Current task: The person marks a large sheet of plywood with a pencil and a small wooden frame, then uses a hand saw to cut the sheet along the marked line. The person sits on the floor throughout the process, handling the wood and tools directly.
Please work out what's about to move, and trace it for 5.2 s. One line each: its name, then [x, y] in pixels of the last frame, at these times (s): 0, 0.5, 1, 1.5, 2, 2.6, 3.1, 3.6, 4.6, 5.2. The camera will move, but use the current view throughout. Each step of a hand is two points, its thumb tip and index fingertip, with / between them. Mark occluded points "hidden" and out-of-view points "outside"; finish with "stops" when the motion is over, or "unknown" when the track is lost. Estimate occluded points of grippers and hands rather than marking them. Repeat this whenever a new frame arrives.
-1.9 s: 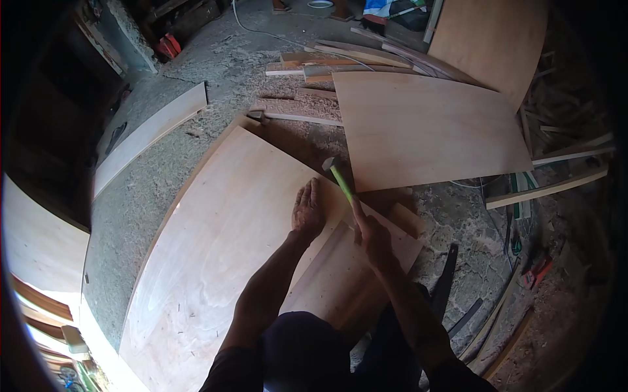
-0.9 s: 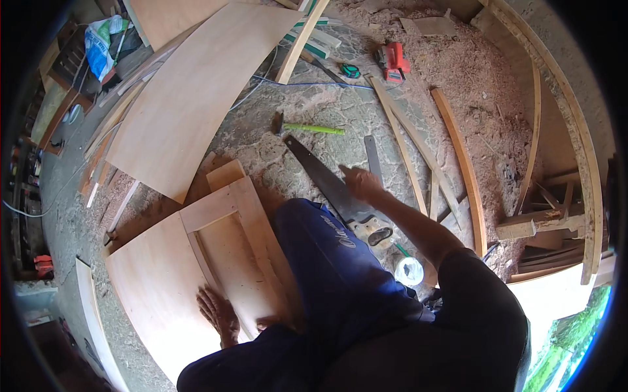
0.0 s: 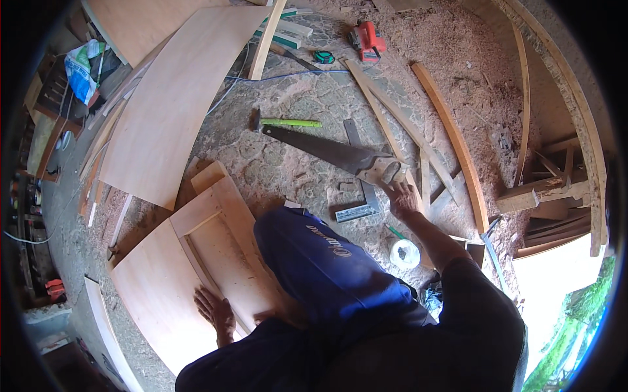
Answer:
hand saw: [336, 155] [325, 146] [325, 146] [325, 146] [325, 146] hidden hidden hidden hidden hidden
green pencil: [395, 232] hidden hidden hidden hidden hidden hidden hidden outside [236, 359]
large plywood sheet: [177, 103] [177, 103] [177, 103] [177, 103] [177, 103] [177, 103] [143, 155] [106, 267] outside outside
left hand: [225, 301]/[200, 289] [232, 293]/[210, 284] [237, 293]/[215, 282] [245, 305]/[216, 292] [251, 350]/[228, 341] [303, 331]/[286, 329] [312, 342]/[298, 342] [313, 370]/[293, 376] outside [348, 381]/[340, 375]
right hand: [392, 198]/[383, 183] [398, 213]/[398, 207] [290, 164]/[283, 160] [232, 155]/[225, 152] [236, 152]/[228, 149] [228, 136]/[222, 130] [171, 95]/[169, 93] [131, 194]/[111, 175] outside [237, 357]/[226, 358]

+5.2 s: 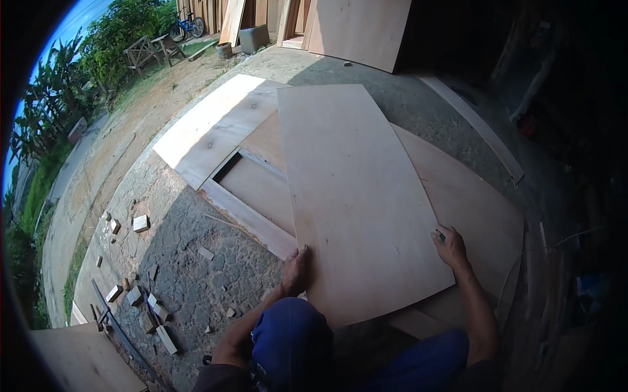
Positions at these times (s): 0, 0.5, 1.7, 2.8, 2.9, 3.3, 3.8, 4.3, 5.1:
green pencil: [441, 236] [467, 306] hidden hidden hidden hidden hidden hidden hidden
large plywood sheet: [358, 196] [393, 203] [327, 261] [334, 275] [335, 274] [332, 271] [343, 282] [343, 283] [331, 282]
left hand: [308, 247]/[317, 248] [337, 215]/[336, 214] [288, 341]/[280, 348] [327, 197]/[318, 180] [327, 197]/[318, 181] [325, 199]/[317, 181] [320, 199]/[313, 182] stops
right hand: [436, 235]/[440, 224] [459, 300]/[464, 300] [451, 346]/[454, 341] [443, 359]/[447, 355] [443, 360]/[447, 356] [439, 364]/[444, 359] [432, 367]/[439, 361] [432, 365]/[439, 359] [437, 367]/[443, 364]

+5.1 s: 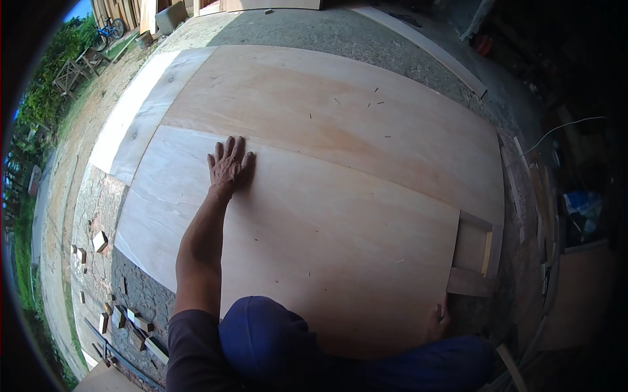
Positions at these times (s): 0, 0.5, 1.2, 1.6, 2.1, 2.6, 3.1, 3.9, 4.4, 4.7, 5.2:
green pencil: hidden hidden hidden [456, 323] [459, 321] [434, 322] [428, 321] [426, 321] [425, 320] [425, 321] [438, 314]
left hand: [252, 154]/[238, 137] [252, 153]/[239, 136] [411, 225]/[415, 189] [416, 223]/[411, 186] unknown
right hand: [436, 308]/[442, 303] [436, 304]/[441, 301] [416, 310]/[423, 297] [484, 316]/[460, 300] [456, 312]/[447, 307] [447, 314]/[443, 304] [436, 306]/[431, 299] [430, 303]/[428, 296] [432, 303]/[428, 297] [433, 303]/[430, 297] [445, 305]/[444, 299]

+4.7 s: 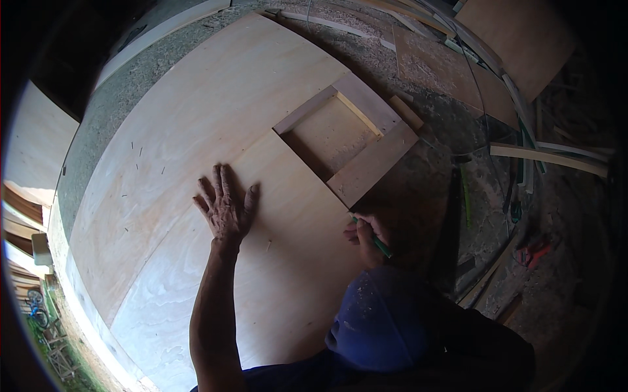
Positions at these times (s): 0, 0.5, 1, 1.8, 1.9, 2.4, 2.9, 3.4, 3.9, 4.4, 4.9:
green pencil: [374, 239] [379, 219] [380, 153] [121, 336] [123, 352] [147, 367] [147, 367] [148, 367] [140, 301] [288, 132] [259, 121]
large plywood sheet: [255, 267] [255, 267] [255, 267] [255, 267] [255, 267] [255, 267] [255, 267] [255, 267] [255, 267] [231, 270] [195, 254]
left hand: [257, 188]/[221, 168] [252, 202]/[225, 172] [155, 305]/[136, 305] [131, 317]/[123, 322] [132, 319]/[122, 322] [130, 315]/[122, 319] [130, 315]/[121, 319] [130, 315]/[122, 319] [139, 326]/[131, 329] [184, 358]/[173, 367] [171, 322]/[153, 319]
right hand: [360, 220]/[354, 215] [373, 209]/[372, 198] [372, 154]/[372, 141] [119, 343]/[120, 337] [122, 359]/[127, 355] [148, 372]/[148, 368] [148, 372]/[148, 368] [150, 371]/[149, 368] [147, 305]/[136, 304] [295, 167]/[287, 138] [261, 155]/[255, 119]

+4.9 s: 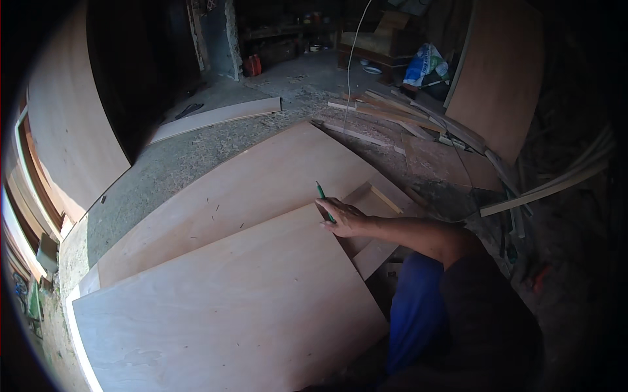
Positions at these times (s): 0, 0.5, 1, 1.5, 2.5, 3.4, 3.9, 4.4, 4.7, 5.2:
green pencil: [325, 201] [353, 232] [377, 262] [372, 261] [335, 303] hidden hidden [383, 232] [396, 195] [364, 174]
large plywood sheet: [240, 309] [241, 305] [228, 286] [234, 274] [189, 309] stops
left hand: [215, 355]/[192, 352] [230, 318]/[208, 307] [242, 290]/[221, 281] [216, 284]/[204, 277] [260, 323]/[248, 313] [255, 321]/[242, 312] [257, 329]/[248, 331] [242, 354]/[229, 343] [254, 339]/[240, 328] [327, 238]/[320, 215]
right hand: [325, 224]/[321, 199] [347, 243]/[346, 224] [371, 256]/[371, 254] [363, 263]/[365, 260] [335, 310]/[326, 307] [371, 234]/[370, 226] [366, 226]/[364, 216] [388, 237]/[381, 229] [399, 201]/[396, 191] [363, 175]/[366, 169]

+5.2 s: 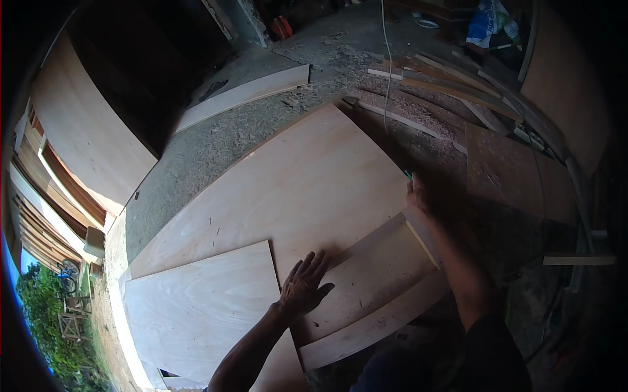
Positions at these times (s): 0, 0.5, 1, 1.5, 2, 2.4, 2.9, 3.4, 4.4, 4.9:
green pencil: [409, 178] [416, 185] [423, 199] [424, 211] [428, 207] [324, 86] [308, 82] [292, 79] [206, 109] [224, 70]
long narrow plywood strip: [243, 93] [243, 93] [243, 93] [243, 93] [243, 93] [243, 93] [243, 93] [249, 102] [185, 142] [228, 108]
left hand: [332, 285]/[328, 255] [338, 218]/[329, 193] [299, 148]/[284, 140] [289, 136]/[284, 138] [294, 140]/[285, 138] [297, 142]/[287, 141] [300, 142]/[291, 142] stops
right hand: [407, 180]/[413, 171] [413, 183]/[418, 178] [418, 197]/[424, 196] [420, 207]/[424, 214] [424, 203]/[428, 205] [316, 85]/[318, 88] [314, 87]/[319, 91] [281, 75]/[285, 80] [208, 122]/[208, 90] [209, 69]/[212, 81]

